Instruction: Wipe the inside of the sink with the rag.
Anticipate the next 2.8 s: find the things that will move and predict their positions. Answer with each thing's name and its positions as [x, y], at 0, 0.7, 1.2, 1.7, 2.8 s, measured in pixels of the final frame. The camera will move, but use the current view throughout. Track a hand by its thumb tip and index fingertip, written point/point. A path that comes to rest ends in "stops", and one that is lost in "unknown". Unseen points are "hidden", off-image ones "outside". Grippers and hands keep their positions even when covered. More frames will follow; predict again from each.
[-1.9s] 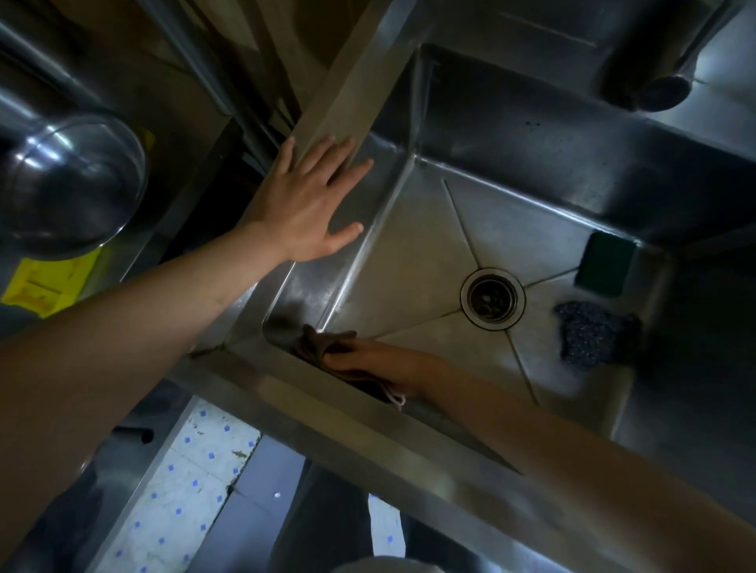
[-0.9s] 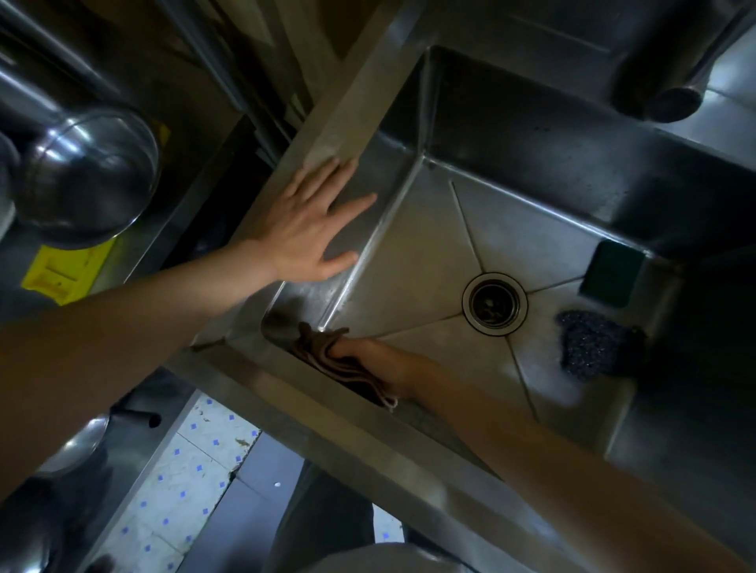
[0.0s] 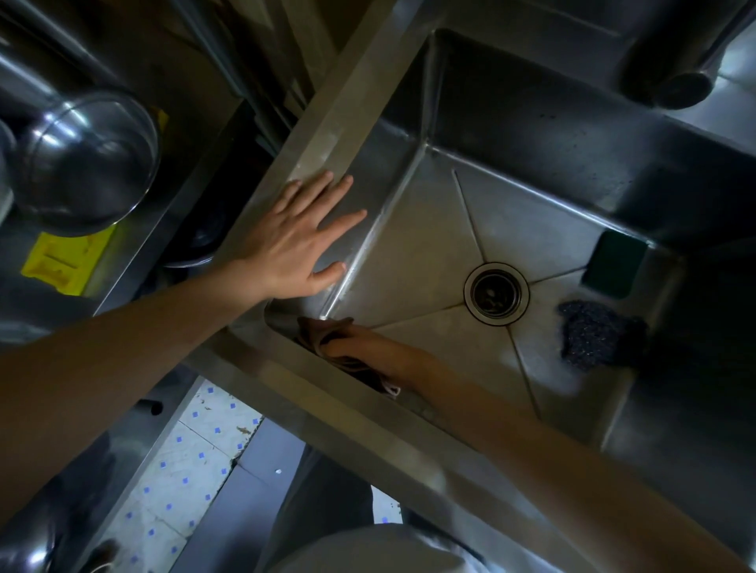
brown folded rag: [341, 352] [341, 353] [380, 376] [403, 391] [432, 402]
left hand: [345, 261]/[357, 205] [346, 260]/[356, 205] [346, 261]/[357, 204] [347, 261]/[357, 205] [390, 327]/[397, 304]
right hand: [321, 350]/[307, 334] [325, 356]/[317, 342] [359, 383]/[345, 361] [386, 390]/[374, 371] [413, 391]/[405, 387]

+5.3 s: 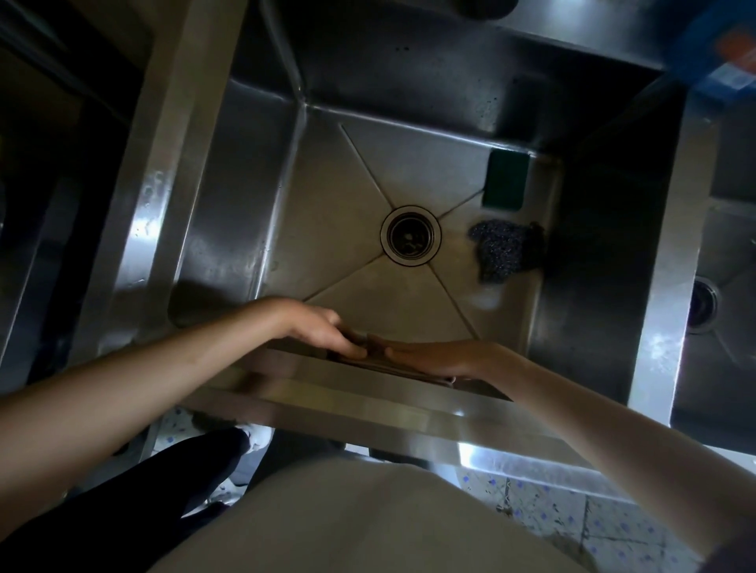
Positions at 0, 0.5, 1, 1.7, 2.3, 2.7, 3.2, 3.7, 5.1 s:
brown folded rag: hidden hidden [420, 368] [442, 371] [467, 376] [477, 376] [493, 382] [500, 378] [503, 387]

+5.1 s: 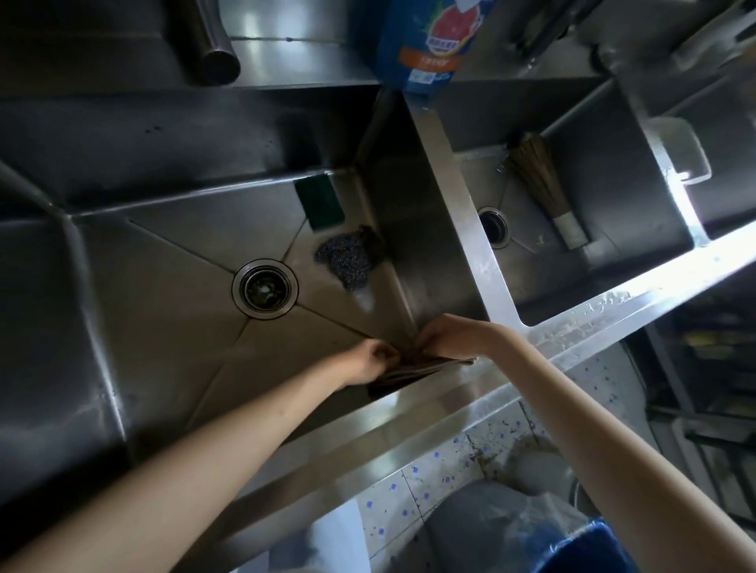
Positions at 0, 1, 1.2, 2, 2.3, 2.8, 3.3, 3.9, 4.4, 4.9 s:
brown folded rag: [413, 369] [421, 351] [432, 359] [404, 369] [387, 371] [414, 356] [427, 351] [464, 335] [453, 324] [444, 321]
left hand: [393, 361]/[394, 359] [420, 349]/[428, 355] [445, 350]/[441, 346] [409, 369]/[404, 370] [397, 368]/[385, 371] [436, 344]/[427, 339] [438, 346]/[438, 348] [471, 343]/[472, 354] [462, 308]/[456, 323] [452, 303]/[451, 316]
right hand: [430, 351]/[420, 363] [472, 356]/[490, 302] [470, 361]/[496, 298] [450, 381]/[500, 295] [448, 377]/[501, 294] [449, 373]/[503, 293] [449, 377]/[499, 292] [462, 379]/[522, 300] [465, 382]/[523, 300] [484, 347]/[499, 289]

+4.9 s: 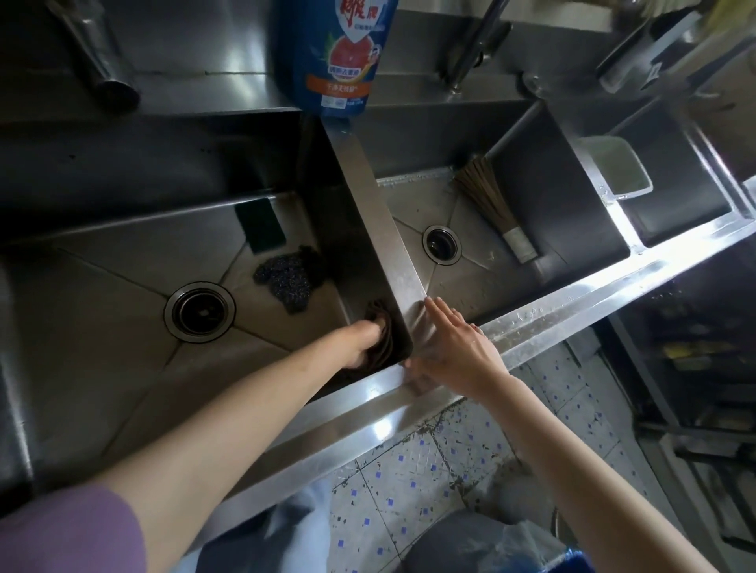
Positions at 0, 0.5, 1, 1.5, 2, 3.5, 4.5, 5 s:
brown folded rag: [378, 337] [377, 335] [368, 329] [360, 324] [358, 327] [371, 311] [368, 294] [359, 289]
left hand: [383, 317]/[387, 331] [385, 317]/[393, 338] [388, 343]/[362, 316] [383, 338]/[345, 302] [372, 334]/[360, 319] [398, 327]/[353, 276] [383, 306]/[351, 265] [379, 297]/[344, 253]
right hand: [395, 357]/[419, 300] [408, 332]/[401, 256] [417, 331]/[387, 235] [411, 328]/[376, 228] [410, 329]/[374, 226] [410, 330]/[373, 224] [410, 330]/[377, 223] [411, 328]/[382, 223]

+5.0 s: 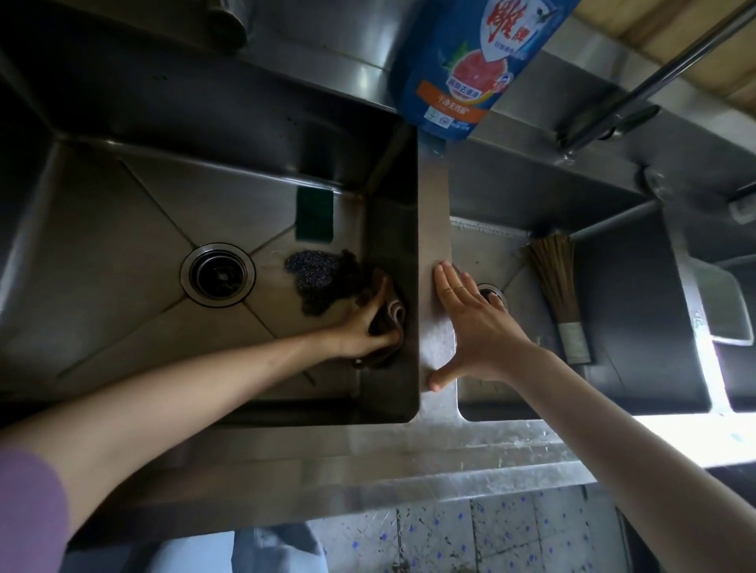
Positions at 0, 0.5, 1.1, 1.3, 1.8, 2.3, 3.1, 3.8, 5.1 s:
brown folded rag: [384, 319] [393, 299] [397, 287] [395, 269] [387, 297] [370, 299] [382, 261] [387, 255] [393, 204]
left hand: [401, 337]/[383, 275] [410, 312]/[393, 255] [403, 316]/[398, 241] [402, 296]/[396, 223] [397, 332]/[392, 255] [382, 321]/[374, 257] [389, 275]/[378, 219] [397, 272]/[385, 218] [398, 229]/[390, 165]
right hand: [422, 390]/[438, 259] [422, 388]/[444, 256] [422, 361]/[443, 233] [421, 358]/[441, 236] [420, 356]/[435, 230] [421, 354]/[435, 224] [419, 353]/[436, 220] [418, 353]/[436, 219] [417, 347]/[434, 217]

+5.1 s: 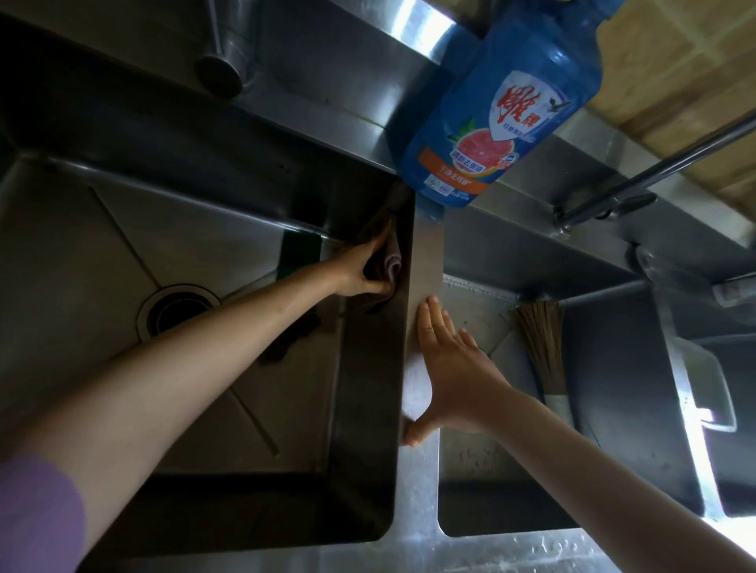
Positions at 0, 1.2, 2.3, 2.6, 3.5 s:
brown folded rag: [384, 262] [363, 277] [372, 337] [374, 338] [356, 355]
left hand: [386, 289]/[384, 222] [369, 295]/[366, 239] [382, 359]/[378, 296] [362, 368]/[377, 305] [367, 346]/[359, 341]
right hand: [396, 440]/[427, 292] [398, 350]/[415, 232] [427, 327]/[412, 310] [448, 329]/[429, 315] [446, 327]/[430, 318]

